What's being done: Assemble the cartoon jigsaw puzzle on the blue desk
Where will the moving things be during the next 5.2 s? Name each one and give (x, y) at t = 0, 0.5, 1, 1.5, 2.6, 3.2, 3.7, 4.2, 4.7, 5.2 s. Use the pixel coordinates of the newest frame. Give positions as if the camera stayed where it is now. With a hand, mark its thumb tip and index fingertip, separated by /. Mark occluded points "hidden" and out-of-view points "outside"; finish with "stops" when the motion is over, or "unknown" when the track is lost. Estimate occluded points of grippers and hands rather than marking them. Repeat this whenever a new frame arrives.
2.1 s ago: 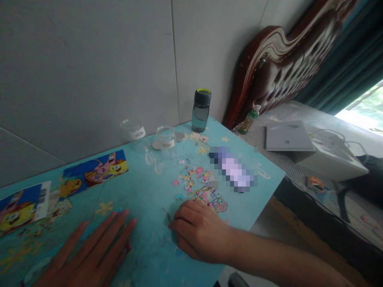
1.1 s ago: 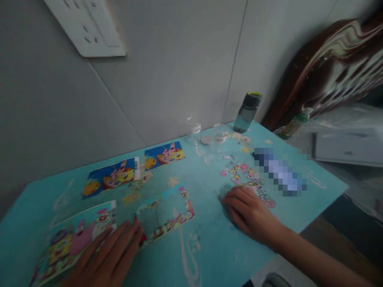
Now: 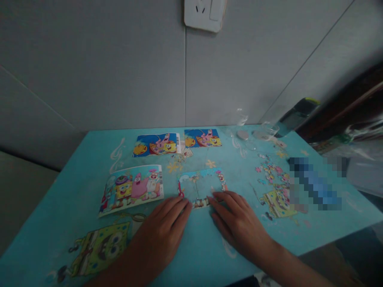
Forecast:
left hand: (181, 220)/(194, 206) (176, 216)/(190, 204) (174, 212)/(183, 203) (179, 215)/(186, 204) (182, 210)/(185, 205) (181, 212)/(186, 208) (181, 213)/(186, 208) (182, 215)/(188, 208) (180, 216)/(189, 208) (180, 211)/(187, 204)
right hand: (215, 215)/(208, 200) (202, 215)/(193, 205) (194, 211)/(186, 207) (194, 211)/(185, 208) (193, 210)/(187, 209) (195, 214)/(187, 208) (194, 215)/(184, 207) (220, 182)/(214, 168) (221, 182)/(215, 171) (222, 182)/(215, 171)

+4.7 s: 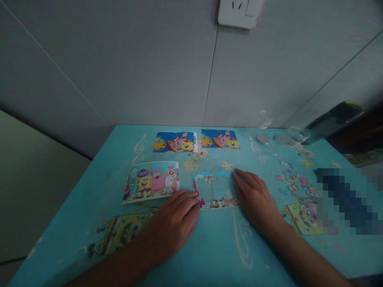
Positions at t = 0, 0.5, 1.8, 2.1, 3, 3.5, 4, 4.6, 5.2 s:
magenta and light blue puzzle piece: hidden hidden hidden hidden hidden hidden (304, 186) (301, 185) (286, 181)
left hand: (196, 215)/(205, 208) (195, 209)/(203, 204) (198, 201)/(199, 183) (199, 200)/(201, 184) (195, 205)/(204, 201) (192, 207)/(198, 199) unknown
right hand: (237, 186)/(231, 174) (238, 186)/(232, 174) (272, 175)/(266, 167) (280, 178)/(277, 176) (261, 191)/(257, 192) (318, 204)/(310, 200) (307, 191)/(302, 187) (305, 190)/(303, 187) (287, 185)/(283, 184)

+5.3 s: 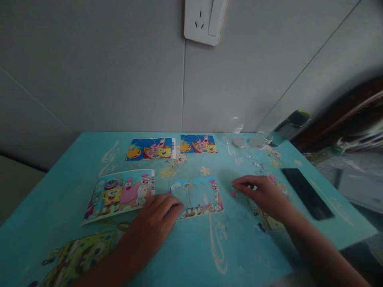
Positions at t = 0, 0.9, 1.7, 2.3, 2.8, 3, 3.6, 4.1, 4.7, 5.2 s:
magenta and light blue puzzle piece: (233, 185) (211, 183) (210, 186) (211, 183) stops
left hand: (174, 212)/(184, 209) (177, 214)/(185, 211) (176, 214)/(184, 211) (176, 214)/(184, 211) (175, 213)/(185, 211) (174, 212)/(185, 210) (170, 215)/(182, 210) (169, 217)/(182, 210) (165, 217)/(184, 214) (168, 219)/(183, 217)
right hand: (238, 185)/(234, 184) (213, 182)/(209, 182) (213, 189)/(209, 185) (214, 188)/(208, 184) (214, 189)/(208, 185) (214, 189)/(209, 186) (212, 187)/(209, 187) (257, 166)/(253, 164) (258, 167)/(258, 167) (251, 169)/(251, 166)

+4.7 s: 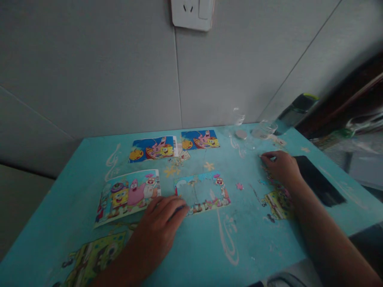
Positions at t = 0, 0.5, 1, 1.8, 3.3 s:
white and pale pink puzzle piece: (262, 158) (256, 157) (220, 185) (226, 178) (234, 172)
left hand: (173, 215)/(191, 210) (175, 217)/(191, 213) (177, 216)/(191, 215) (170, 224)/(185, 214) (188, 257)/(196, 253)
right hand: (262, 157)/(263, 157) (256, 160)/(256, 157) (223, 190)/(217, 181) (230, 180)/(227, 181) (260, 177)/(262, 172)

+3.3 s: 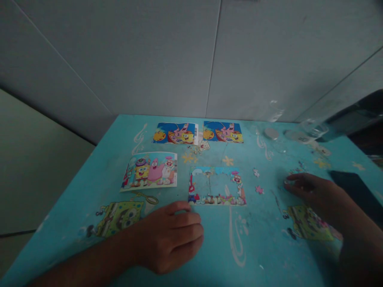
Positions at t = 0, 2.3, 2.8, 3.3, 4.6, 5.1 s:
pale teal patterned puzzle piece: hidden hidden (307, 174) (302, 169) (199, 174) (198, 174)
right hand: (286, 185)/(289, 181) (341, 237)/(327, 223) (311, 176)/(304, 172) (306, 173)/(310, 169) (203, 176)/(198, 175) (205, 174)/(200, 173)

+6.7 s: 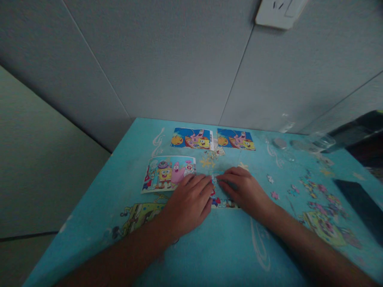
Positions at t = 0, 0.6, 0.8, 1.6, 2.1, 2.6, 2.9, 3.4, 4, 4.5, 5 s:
light blue multicolored puzzle piece: hidden hidden hidden hidden hidden (337, 221) (324, 213) (325, 213) (271, 181) (242, 166) (242, 176)
left hand: (212, 199)/(216, 187) (212, 199)/(216, 189) (212, 198)/(216, 189) (203, 201)/(208, 187) unknown
right hand: (222, 182)/(215, 180) (220, 184)/(216, 179) (219, 184)/(216, 181) (299, 225)/(292, 222) (357, 219)/(344, 213) (341, 227)/(331, 219) (330, 221)/(323, 213) (327, 221)/(328, 218) (276, 189)/(270, 183) (248, 170)/(242, 167) (245, 177)/(240, 172)

